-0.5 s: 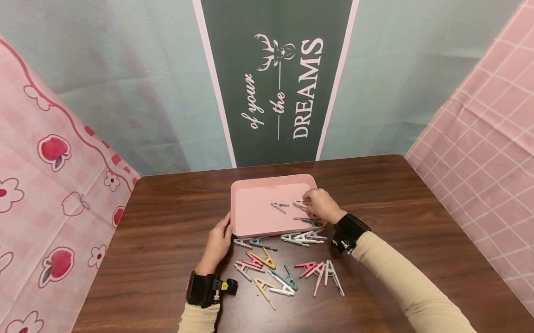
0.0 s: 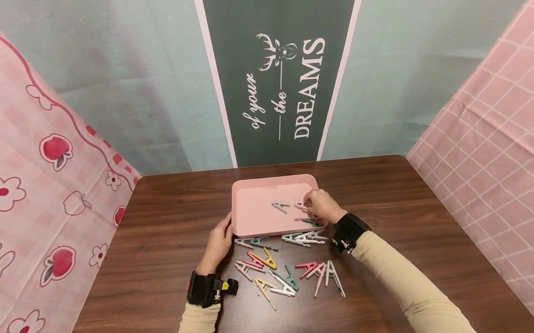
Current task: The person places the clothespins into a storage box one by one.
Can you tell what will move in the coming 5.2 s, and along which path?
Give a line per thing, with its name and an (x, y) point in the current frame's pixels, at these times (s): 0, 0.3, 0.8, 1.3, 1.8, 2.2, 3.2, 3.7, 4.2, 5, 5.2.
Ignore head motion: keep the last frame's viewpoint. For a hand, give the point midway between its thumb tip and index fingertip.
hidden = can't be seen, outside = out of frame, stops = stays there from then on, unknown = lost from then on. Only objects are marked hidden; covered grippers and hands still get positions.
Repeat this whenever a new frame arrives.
right hand: (312, 207) (313, 208) (313, 209) (316, 213) (318, 219) (322, 228) (329, 241) (335, 240) (336, 242) (337, 238) (333, 234)

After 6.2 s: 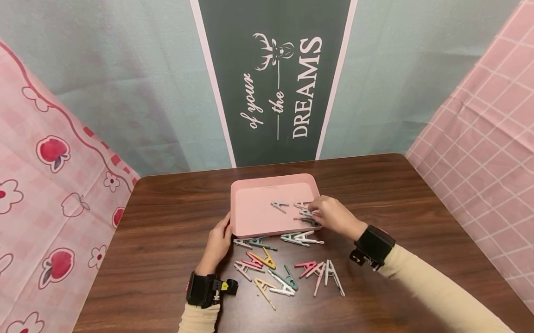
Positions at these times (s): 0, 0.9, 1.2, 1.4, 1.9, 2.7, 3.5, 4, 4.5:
light blue clothespin: (308, 214) (304, 199) stops
right hand: (317, 215) (311, 200) (312, 199) (312, 197) (312, 198) (312, 201) (314, 212) (322, 223) (332, 239)

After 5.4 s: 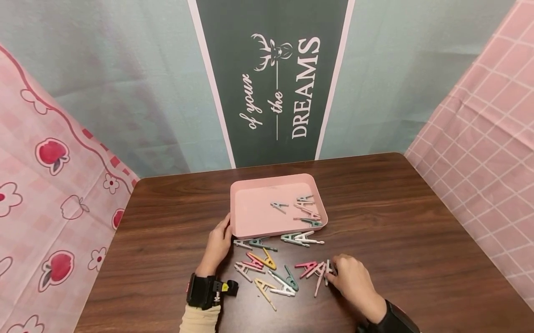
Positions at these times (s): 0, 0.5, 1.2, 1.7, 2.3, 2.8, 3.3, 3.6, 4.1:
pale grey-blue clothespin: (330, 270) (331, 263) (332, 262) (327, 254) (315, 228) (306, 211) (293, 209) (289, 209) (283, 208)
right hand: (337, 277) (338, 267) (340, 269) (337, 262) (325, 232) (314, 214) (303, 214) (301, 213) (294, 211)

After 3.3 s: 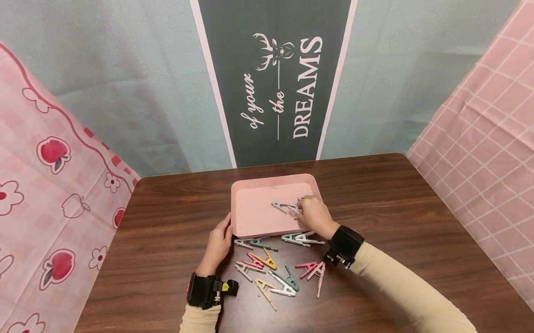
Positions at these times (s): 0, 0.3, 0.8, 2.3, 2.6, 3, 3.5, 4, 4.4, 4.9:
right hand: (304, 214) (302, 213) (294, 211) (301, 215) (307, 222) (310, 232) (312, 241) (316, 243) (320, 243) (322, 244)

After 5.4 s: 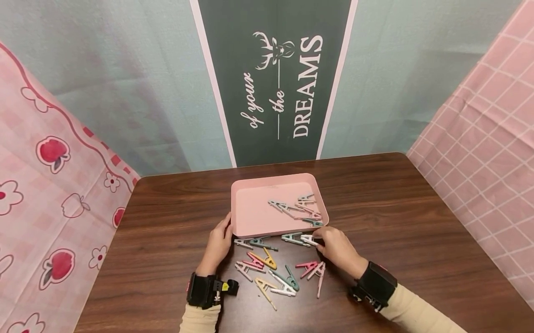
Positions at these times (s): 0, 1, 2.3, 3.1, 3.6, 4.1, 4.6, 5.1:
white clothespin: (310, 240) (302, 234) (277, 216) stops
right hand: (322, 244) (314, 237) (286, 220) (288, 219) (287, 221) (296, 225) (305, 234) (300, 247)

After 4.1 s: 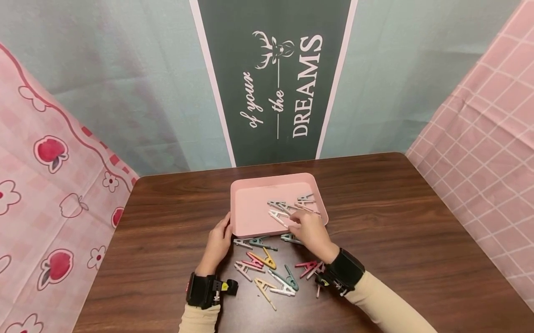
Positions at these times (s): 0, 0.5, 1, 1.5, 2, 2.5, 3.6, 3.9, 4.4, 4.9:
mint green clothespin: (291, 239) (291, 239) (291, 239) (291, 239) (290, 244) (290, 243) (287, 246) (285, 243) (276, 236) (266, 225)
right hand: (296, 225) (305, 233) (299, 247) (298, 248) (300, 247) (302, 250) (299, 251) (296, 248) (286, 240) (276, 230)

